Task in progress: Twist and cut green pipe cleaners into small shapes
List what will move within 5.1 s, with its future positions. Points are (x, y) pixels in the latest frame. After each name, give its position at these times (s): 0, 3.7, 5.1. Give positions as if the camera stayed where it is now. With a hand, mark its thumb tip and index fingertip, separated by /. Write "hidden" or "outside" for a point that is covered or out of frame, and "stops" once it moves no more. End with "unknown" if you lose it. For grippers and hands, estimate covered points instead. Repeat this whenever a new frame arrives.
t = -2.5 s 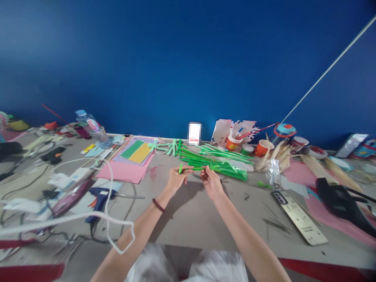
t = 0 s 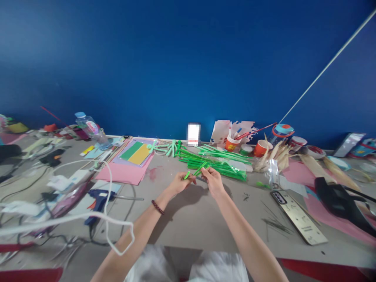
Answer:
short green pipe cleaner: (187, 176) (180, 180) (177, 178)
long green pipe cleaner: (199, 170) (216, 171) (215, 186)
left hand: (197, 177)/(195, 185) (189, 169)/(191, 169) (173, 163)/(188, 168)
right hand: (202, 169)/(203, 175) (209, 174)/(207, 167) (210, 167)/(210, 163)

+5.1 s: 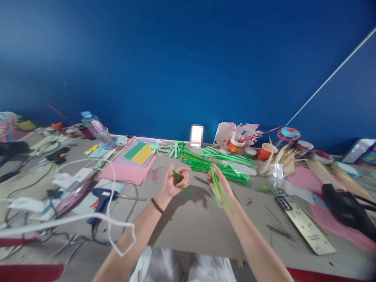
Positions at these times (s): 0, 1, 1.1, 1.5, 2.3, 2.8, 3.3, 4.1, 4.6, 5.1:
short green pipe cleaner: (179, 179) (185, 183) (186, 183) (186, 182) (188, 183) (189, 180) (189, 181) (193, 182) (194, 183) (196, 185)
long green pipe cleaner: (218, 189) (204, 196) (205, 196) (209, 195) (196, 196) (201, 191) (202, 193) (193, 199) (192, 198) (205, 180)
left hand: (176, 164)/(191, 170) (196, 175)/(196, 179) (196, 174)/(196, 179) (197, 175)/(197, 177) (199, 177)/(197, 182) (201, 179)/(201, 182) (199, 179)/(198, 185) (202, 180)/(201, 191) (202, 181)/(199, 193) (203, 183)/(198, 195)
right hand: (213, 169)/(213, 165) (202, 179)/(197, 176) (202, 179)/(197, 177) (202, 178)/(199, 177) (201, 177)/(198, 176) (202, 175)/(202, 177) (202, 176)/(202, 180) (205, 174)/(205, 179) (205, 174)/(207, 181) (212, 170)/(212, 175)

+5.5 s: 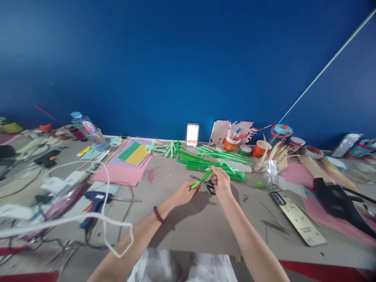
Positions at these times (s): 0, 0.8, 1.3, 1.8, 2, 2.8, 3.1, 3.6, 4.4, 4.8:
short green pipe cleaner: (194, 186) (191, 183) (193, 183) (194, 185) (195, 187) (194, 185) (190, 181) (183, 183) (179, 177) (181, 178)
long green pipe cleaner: (204, 177) (204, 174) (205, 176) (205, 177) (207, 177) (207, 177) (208, 176) (202, 175) (190, 182) (189, 181)
left hand: (200, 183)/(195, 194) (198, 179)/(194, 191) (200, 180)/(194, 190) (200, 183)/(195, 193) (201, 185)/(195, 194) (200, 183)/(196, 194) (198, 181)/(197, 177) (185, 167)/(187, 170) (191, 174)/(191, 171) (194, 176)/(195, 174)
right hand: (213, 166)/(213, 171) (214, 164)/(211, 168) (205, 169)/(204, 174) (214, 165)/(209, 167) (216, 164)/(212, 170) (217, 164)/(214, 169) (221, 162)/(216, 164) (220, 163)/(218, 164) (203, 172)/(202, 170) (202, 173)/(200, 171)

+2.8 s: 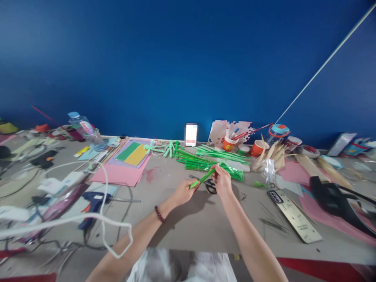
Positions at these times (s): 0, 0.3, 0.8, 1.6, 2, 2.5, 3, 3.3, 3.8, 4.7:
short green pipe cleaner: (193, 185) (189, 181) (182, 183) (178, 177) stops
long green pipe cleaner: (206, 176) (207, 175) (201, 175) (189, 181) (187, 180) (186, 181) (187, 181) (187, 180) (185, 176) (186, 176)
left hand: (199, 183)/(195, 193) (196, 181)/(196, 176) (184, 167)/(186, 170) (190, 174)/(190, 171) (193, 176)/(194, 174) (192, 175)/(193, 175) unknown
right hand: (216, 163)/(212, 168) (220, 162)/(215, 164) (218, 163)/(216, 163) (202, 172)/(200, 170) (201, 172)/(199, 171) (197, 175)/(196, 176) (198, 174)/(197, 176) (199, 173)/(197, 175) (198, 174)/(197, 175) (197, 175)/(196, 176)

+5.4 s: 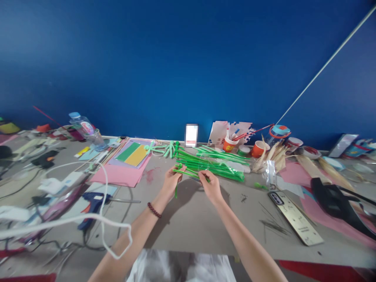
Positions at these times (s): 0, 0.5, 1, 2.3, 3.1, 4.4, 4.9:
short green pipe cleaner: (177, 182) (178, 181) (183, 186) (183, 189) (184, 189) (182, 181) (189, 182)
long green pipe cleaner: (188, 173) (199, 163) (200, 166) (194, 168) (195, 168) (199, 165) (186, 171)
left hand: (185, 168)/(184, 171) (187, 170)/(188, 166) (186, 169)/(186, 164) (186, 175)/(188, 170) (183, 174)/(187, 171) (174, 167)/(171, 169) (181, 170)/(179, 169)
right hand: (200, 174)/(198, 176) (208, 168)/(206, 171) (202, 172)/(202, 172) (197, 179)/(199, 174) (198, 178)/(198, 175) (206, 172)/(206, 168) (194, 183)/(188, 179)

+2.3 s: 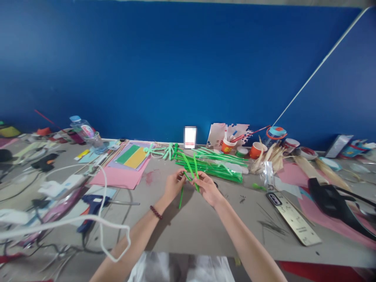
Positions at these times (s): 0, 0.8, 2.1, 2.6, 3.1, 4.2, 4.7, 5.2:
short green pipe cleaner: (182, 191) (183, 191) (181, 182) (188, 184) (187, 179) (188, 193) (191, 183) (189, 178)
long green pipe cleaner: (193, 170) (193, 169) (198, 166) (185, 173) (185, 174) (189, 189) (202, 179) (209, 174)
left hand: (185, 177)/(187, 172) (182, 176)/(186, 173) (173, 169)/(170, 171) (179, 172)/(177, 171) (182, 174)/(180, 173) (194, 184)/(194, 183) (190, 174)/(195, 177) (191, 177)/(192, 182)
right hand: (196, 180)/(197, 176) (196, 179)/(197, 176) (204, 173)/(205, 170) (193, 185)/(186, 180) (195, 185)/(186, 174) (196, 174)/(190, 178) (206, 169)/(203, 173) (217, 165)/(215, 171)

